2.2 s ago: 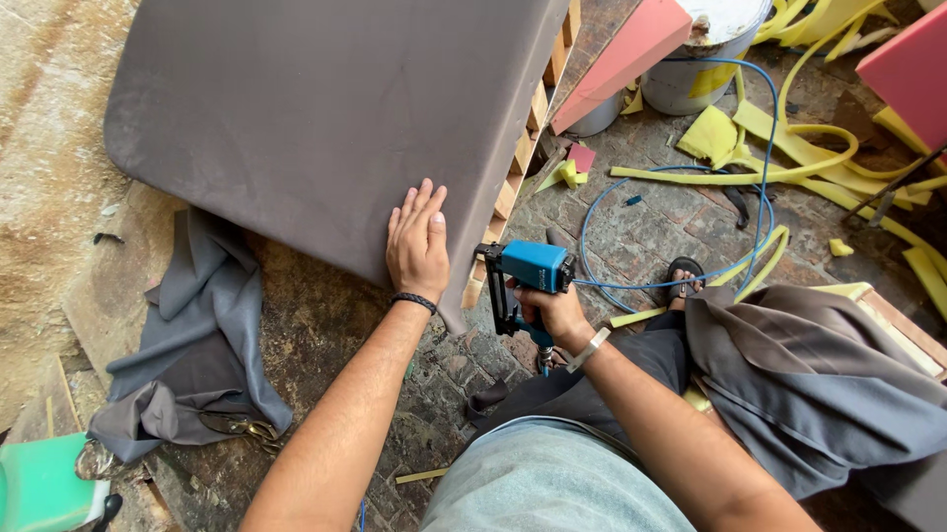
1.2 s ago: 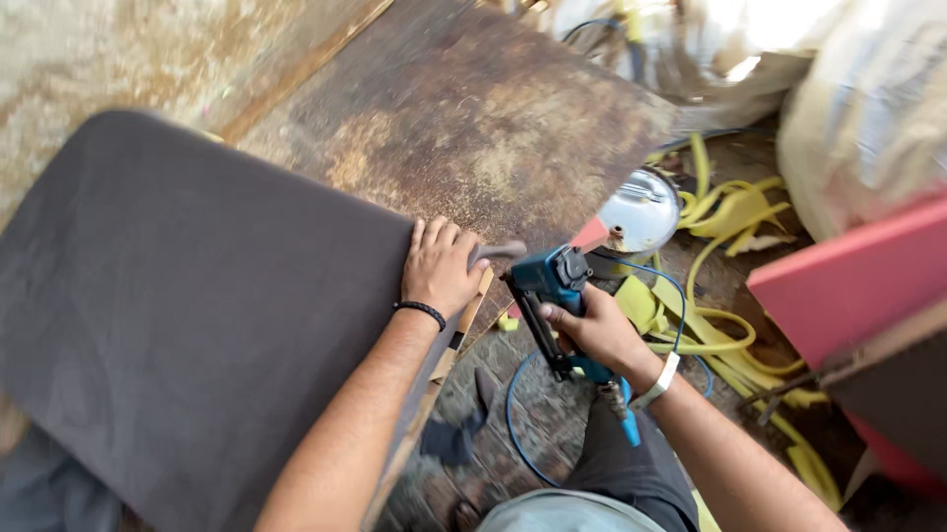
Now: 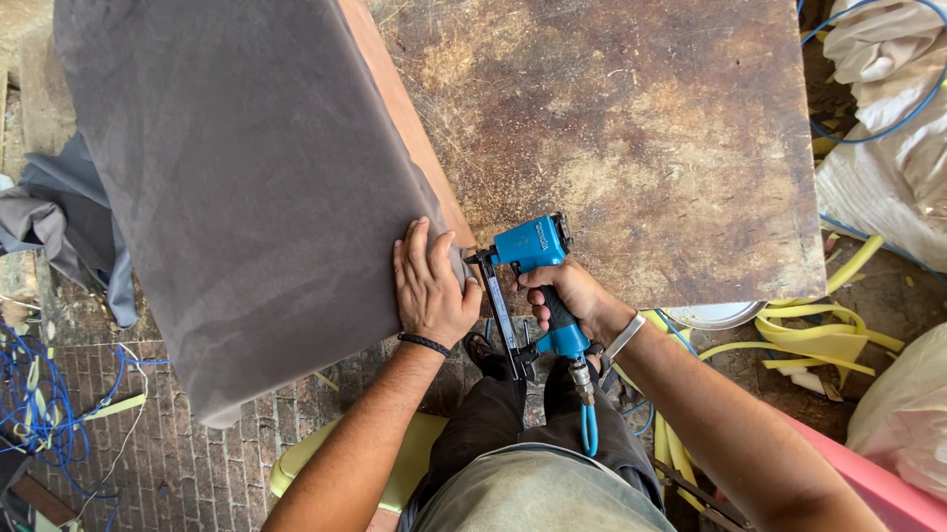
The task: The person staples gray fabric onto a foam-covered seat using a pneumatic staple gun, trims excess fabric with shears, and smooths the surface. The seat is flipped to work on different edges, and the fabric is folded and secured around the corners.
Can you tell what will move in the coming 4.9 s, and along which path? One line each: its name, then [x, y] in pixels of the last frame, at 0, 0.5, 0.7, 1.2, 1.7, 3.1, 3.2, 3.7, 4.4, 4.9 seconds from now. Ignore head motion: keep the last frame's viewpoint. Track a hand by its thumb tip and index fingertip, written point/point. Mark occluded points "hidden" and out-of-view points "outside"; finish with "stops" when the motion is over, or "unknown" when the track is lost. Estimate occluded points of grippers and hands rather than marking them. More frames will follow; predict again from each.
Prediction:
blue pneumatic staple gun: [539, 281] [545, 294] [556, 297] [387, 339] [331, 345] [220, 462] [221, 460] [229, 447] [247, 440] [227, 456]
padded wooden seat with gray upholstery: [252, 177] [252, 177] [252, 177] [295, 162] [310, 196] [252, 164] stops
left hand: [470, 273]/[446, 230] [431, 278]/[417, 236] [416, 276]/[400, 236] [229, 308]/[188, 288] [222, 325]/[195, 291] [282, 388]/[273, 346] [292, 385]/[289, 342] [311, 374]/[314, 347] [298, 342]/[320, 338] [294, 343]/[316, 335]
right hand: [522, 282]/[516, 293] [532, 286]/[523, 298] [539, 284]/[529, 292] [384, 341]/[403, 340] [333, 345]/[360, 346] [243, 476]/[249, 439] [245, 475]/[250, 439] [249, 458]/[262, 438] [264, 450]/[279, 429] [246, 463]/[259, 443]

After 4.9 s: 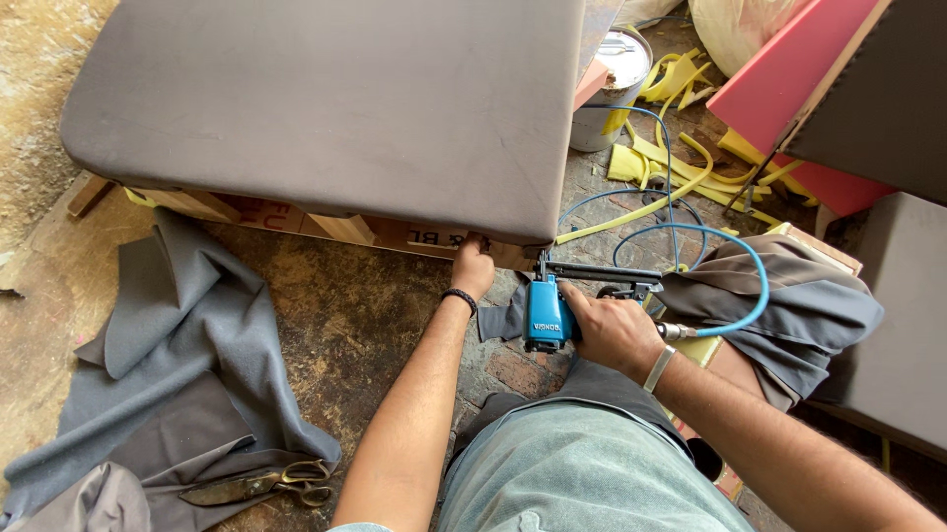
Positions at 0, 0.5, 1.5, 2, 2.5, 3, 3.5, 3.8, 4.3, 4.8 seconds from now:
blue pneumatic staple gun: [567, 307] [586, 302] [695, 35] outside outside outside stops
padded wooden seat with gray upholstery: [333, 103] [333, 103] [333, 103] [333, 103] [356, 111] [319, 128] [319, 137] [315, 133] [277, 36] [189, 38]
left hand: [483, 251]/[488, 236] [445, 256]/[459, 252] [574, 89]/[546, 37] [577, 13]/outside outside [490, 45]/[451, 52] [430, 203]/[399, 251] [414, 240]/[437, 288] [465, 156]/[465, 161] [398, 34]/[389, 53]
right hand: [580, 333]/[569, 282] [596, 344]/[573, 282] [659, 146]/[644, 107] [634, 69]/[631, 36] outside outside/[493, 17] outside/[488, 40] outside/[498, 10] outside outside

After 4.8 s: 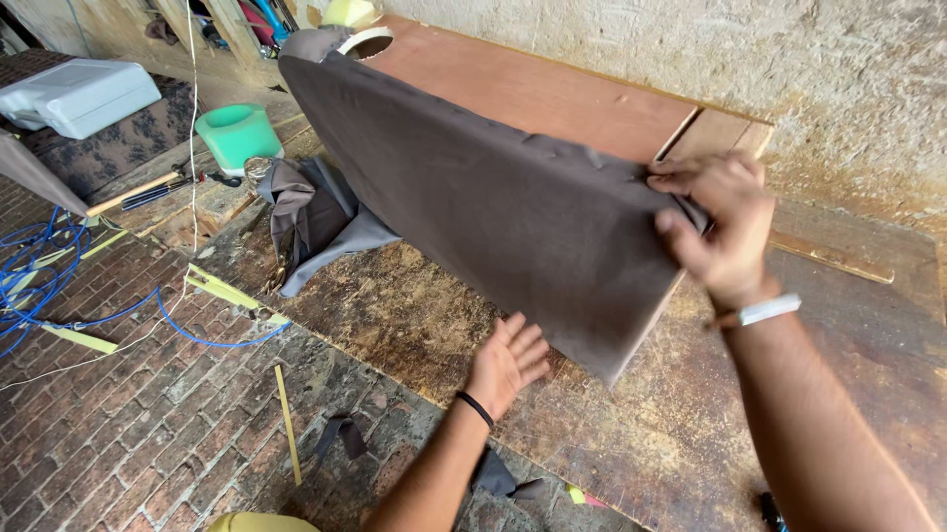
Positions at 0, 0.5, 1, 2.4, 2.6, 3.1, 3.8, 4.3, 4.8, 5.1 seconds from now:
padded wooden seat with gray upholstery: [518, 185] [447, 208] [467, 321] [510, 308] [514, 301] [505, 309] [513, 291] [564, 300] stops
left hand: [498, 318]/[520, 317] [341, 260]/[391, 257] [429, 447]/[463, 439] [273, 344]/[245, 348] [278, 352]/[260, 362] [414, 515]/outside [452, 452]/[423, 462] [379, 373]/[364, 330] [334, 338]/[327, 321] [313, 309]/[301, 296]
right hand: [656, 205]/[653, 185] [524, 377]/[522, 375] outside/[617, 528] [558, 425]/[588, 443] [565, 425]/[601, 442] [619, 284]/[659, 277] [574, 272]/[623, 244] [388, 400]/[414, 352] [334, 347]/[367, 303] [301, 314]/[330, 270]

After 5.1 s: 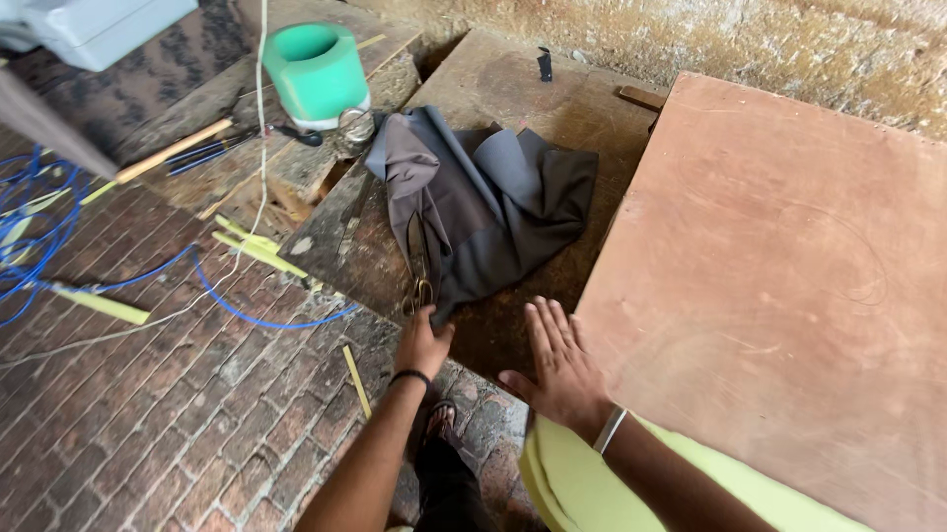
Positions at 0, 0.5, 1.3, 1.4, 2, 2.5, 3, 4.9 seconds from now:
gray fabric cover with blue-gray backing: [481, 204] [481, 204] [624, 151] [725, 202] [692, 412] [772, 380] [782, 381] outside
brass-handled shears: [417, 270] [383, 245] [380, 224] [384, 208] [378, 237] stops
left hand: [453, 326]/[430, 305] [399, 286]/[383, 266] [384, 278]/[378, 253] [407, 267]/[401, 240] [633, 223]/[644, 218] [846, 322]/[853, 246] [641, 494]/[616, 387] outside
right hand: [500, 370]/[528, 304] [410, 245]/[425, 229] [734, 128]/[742, 111] [869, 245]/[888, 229] outside outside [688, 466]/[759, 418] unknown

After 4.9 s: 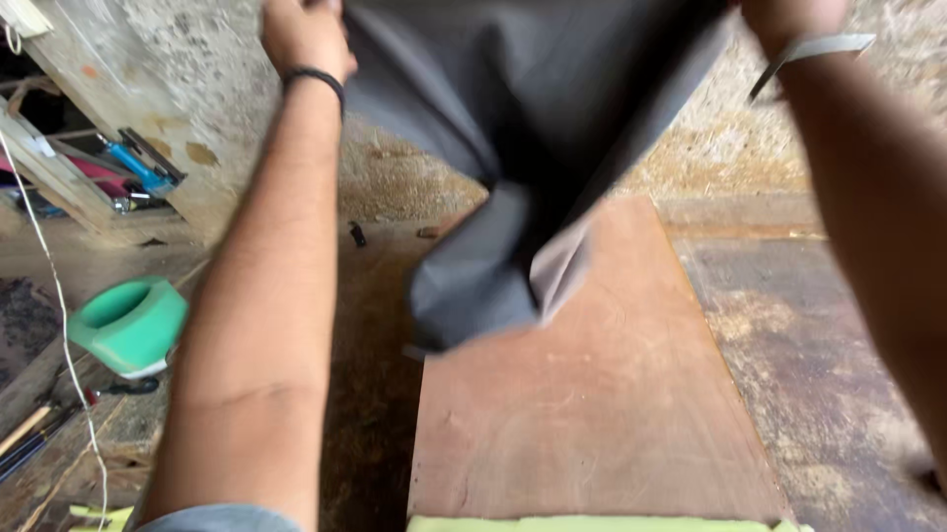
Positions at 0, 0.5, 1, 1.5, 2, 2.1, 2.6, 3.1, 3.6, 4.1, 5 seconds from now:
gray fabric cover with blue-gray backing: [525, 126] [504, 111] [583, 390] [567, 411] [556, 419] [553, 415] [562, 425] [562, 427] [569, 432] stops
left hand: [338, 32]/[341, 34] [271, 207]/[261, 192] outside outside outside/[600, 525] outside outside outside outside outside outside

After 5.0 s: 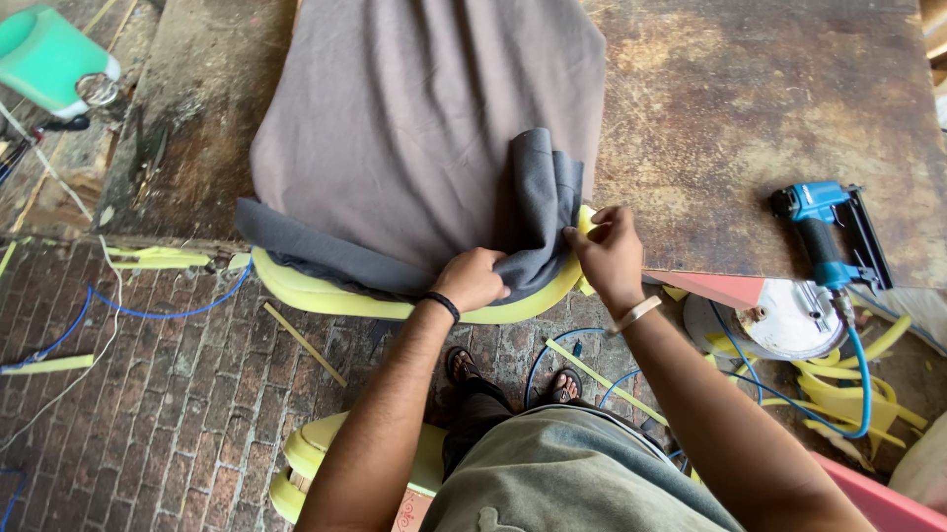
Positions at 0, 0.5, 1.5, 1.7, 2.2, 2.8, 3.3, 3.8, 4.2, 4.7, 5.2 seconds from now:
gray fabric cover with blue-gray backing: [426, 140] [436, 121] [433, 167] [432, 169] [433, 188] [419, 194] [423, 174] [428, 162] [432, 160] [431, 162] [430, 171]
left hand: [507, 287]/[512, 268] [397, 293]/[387, 247] [291, 224]/[306, 216] [293, 228]/[318, 220] [316, 264]/[332, 265] [335, 298]/[351, 292] [394, 324]/[409, 288] [458, 322]/[462, 285] [506, 300]/[502, 286] [495, 323]/[495, 310] [494, 346]/[500, 338]
right hand: [568, 230]/[582, 230] [477, 279]/[486, 243] [368, 284]/[380, 249] [384, 282]/[394, 259] [376, 296]/[388, 277] [384, 317]/[391, 292] [554, 324]/[544, 295] [613, 282]/[584, 259] [572, 249]/[541, 241] [587, 286]/[573, 278] [595, 297]/[577, 284]

